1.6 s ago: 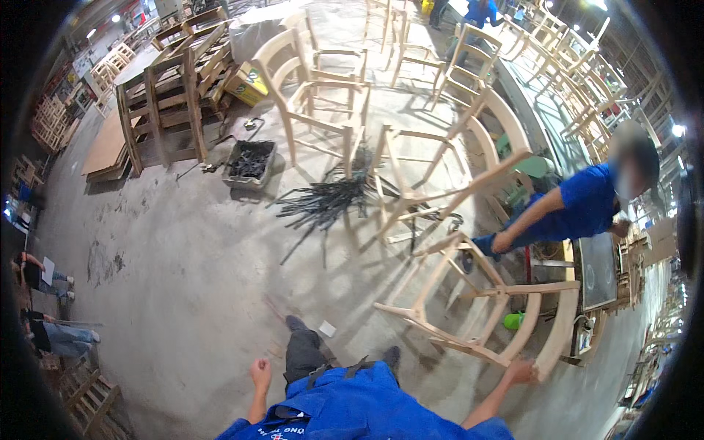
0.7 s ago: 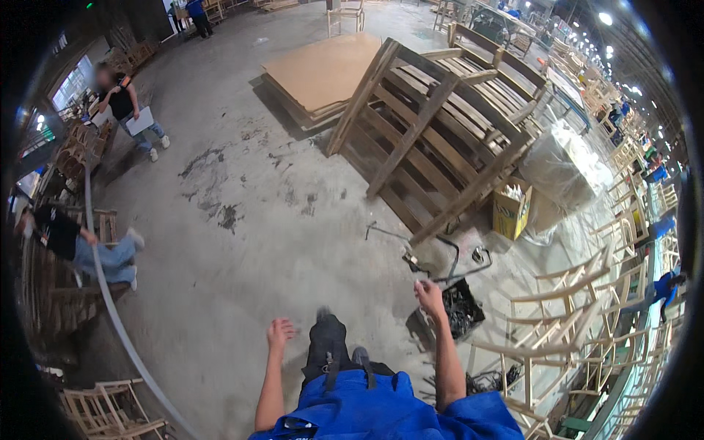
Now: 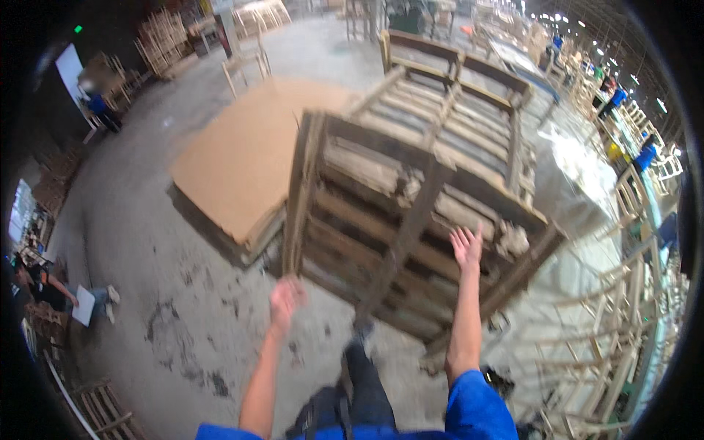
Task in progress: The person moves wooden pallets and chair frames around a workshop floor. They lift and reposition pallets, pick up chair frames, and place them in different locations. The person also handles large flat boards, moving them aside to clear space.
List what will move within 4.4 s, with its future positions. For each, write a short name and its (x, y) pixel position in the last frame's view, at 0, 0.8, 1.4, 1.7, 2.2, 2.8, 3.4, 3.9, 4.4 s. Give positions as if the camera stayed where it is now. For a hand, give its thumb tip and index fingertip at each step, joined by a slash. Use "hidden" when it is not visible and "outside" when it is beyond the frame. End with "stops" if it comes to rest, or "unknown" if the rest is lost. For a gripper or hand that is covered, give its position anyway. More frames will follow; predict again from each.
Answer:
weathered wooden slatted pallet: (401, 236) (391, 250) (248, 294) (144, 258) (78, 229) (76, 168) (108, 121) (146, 96) (183, 85)
left hand: (288, 287)/(295, 279) (289, 195)/(315, 196) (192, 232)/(200, 239) (89, 234)/(93, 227) (41, 230)/(41, 218) (43, 207)/(46, 194) (70, 148)/(70, 155) (112, 101)/(119, 97) (159, 86)/(158, 88)
right hand: (482, 224)/(464, 227) (490, 265)/(483, 243) (394, 330)/(382, 316) (186, 234)/(186, 229) (76, 179)/(81, 179) (85, 120)/(86, 123) (120, 102)/(116, 109) (164, 70)/(160, 74) (178, 78)/(180, 78)

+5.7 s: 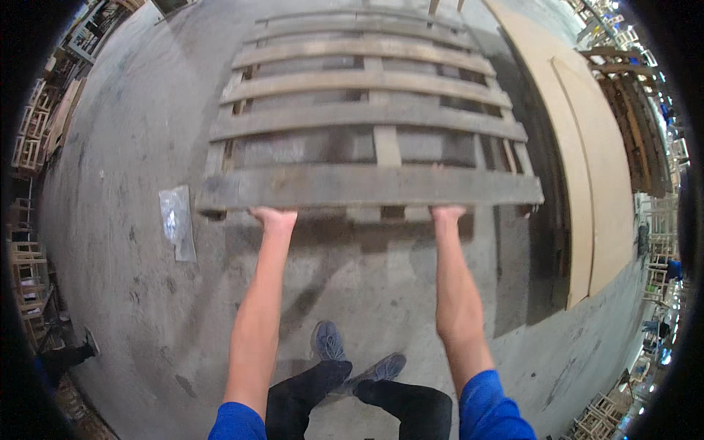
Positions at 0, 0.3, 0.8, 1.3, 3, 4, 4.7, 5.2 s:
weathered wooden slatted pallet: (372, 99) (362, 108) (388, 104) stops
left hand: (258, 196)/(276, 179) (250, 222)/(262, 226) (238, 348)/(248, 370) unknown
right hand: (474, 195)/(461, 175) (466, 221)/(444, 210) (574, 398)/(568, 410) outside outside outside outside (477, 26)/(466, 32)

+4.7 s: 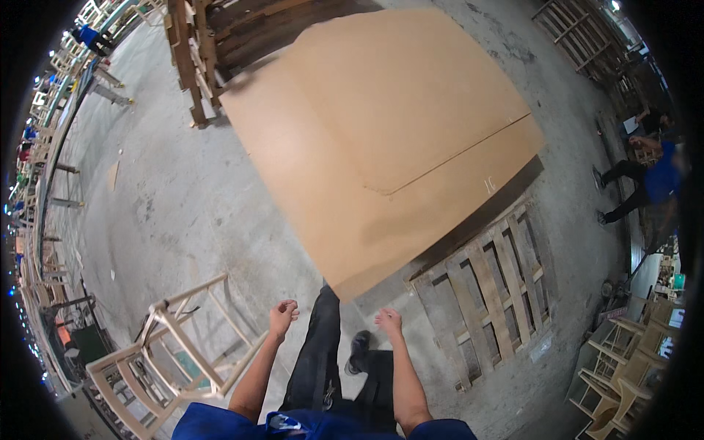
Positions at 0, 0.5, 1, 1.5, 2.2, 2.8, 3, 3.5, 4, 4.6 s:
left hand: (296, 304)/(295, 303) (309, 250)/(308, 257) (319, 277)/(312, 276) (364, 314)/(358, 310) (446, 299)/(439, 305) (523, 262)/(515, 263) (532, 274)/(522, 276) (575, 242)/(570, 243) (592, 201)/(589, 196) (615, 100)/(614, 94)
right hand: (380, 310)/(380, 311) (373, 274)/(373, 277) (372, 284)/(375, 289) (442, 330)/(442, 334) (513, 409)/(511, 412) (514, 392)/(510, 396) (522, 380)/(516, 384) (613, 279)/(610, 280) (617, 192)/(615, 193) (617, 200)/(615, 202)

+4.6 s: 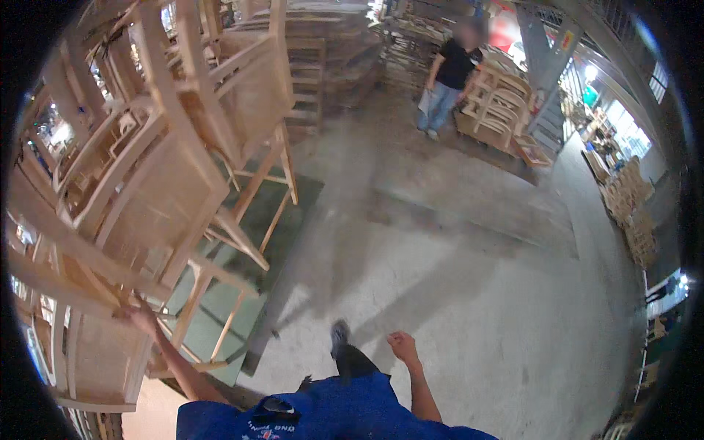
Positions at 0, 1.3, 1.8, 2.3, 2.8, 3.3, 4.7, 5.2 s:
large worn boards with torn edges: hidden (361, 31) (361, 31) (361, 31) (354, 30) (364, 33) (350, 31) (348, 38)
left hand: (142, 290)/(126, 299) (364, 191)/(365, 195) (311, 173)/(312, 176) (257, 136)/(258, 140) (252, 113)/(253, 116) (273, 53)/(275, 54) (317, 39)/(316, 43) (308, 33)/(310, 35)
right hand: (388, 342)/(393, 343) (354, 105)/(356, 108) (317, 71)/(317, 73) (314, 28)/(315, 31) (315, 32)/(317, 35) (318, 33)/(320, 35) (321, 38)/(322, 41) (315, 38)/(320, 41)

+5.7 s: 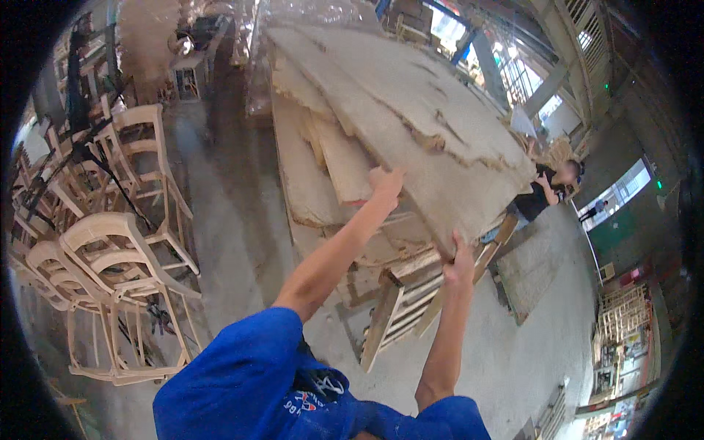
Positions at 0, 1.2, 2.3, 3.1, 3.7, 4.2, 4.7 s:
large worn boards with torn edges: (418, 123) (414, 214) (421, 308) (501, 418) outside outside outside
left hand: (407, 164)/(400, 163) (220, 134)/(224, 140) (298, 338)/(305, 330) outside outside outside outside
right hand: (459, 232)/(456, 229) (506, 414)/(501, 394) (409, 399)/(407, 379) outside outside outside outside

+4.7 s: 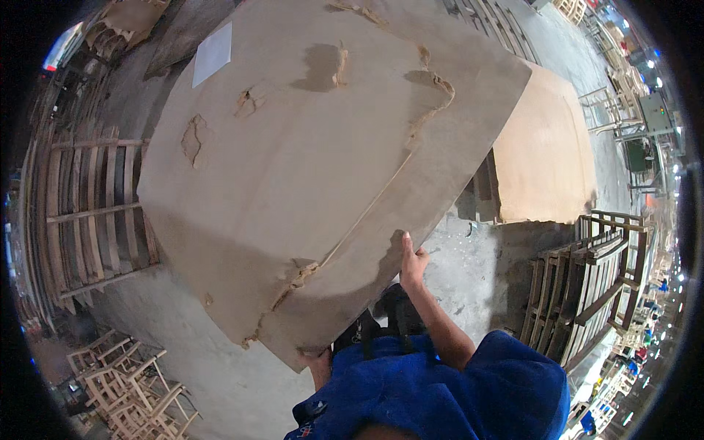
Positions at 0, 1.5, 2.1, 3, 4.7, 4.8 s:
large worn boards with torn edges: (313, 165) (533, 34) (541, 19) (524, 15) (513, 34) (513, 35)
left hand: (309, 345)/(305, 336) (578, 134)/(568, 132) (578, 91)/(575, 95) (573, 84)/(566, 80) (555, 83)/(549, 85) (555, 85)/(549, 88)
right hand: (405, 235)/(404, 240) (563, 67)/(560, 80) (565, 34)/(565, 43) (555, 26)/(548, 26) (517, 4)/(517, 6) (514, 3)/(515, 6)

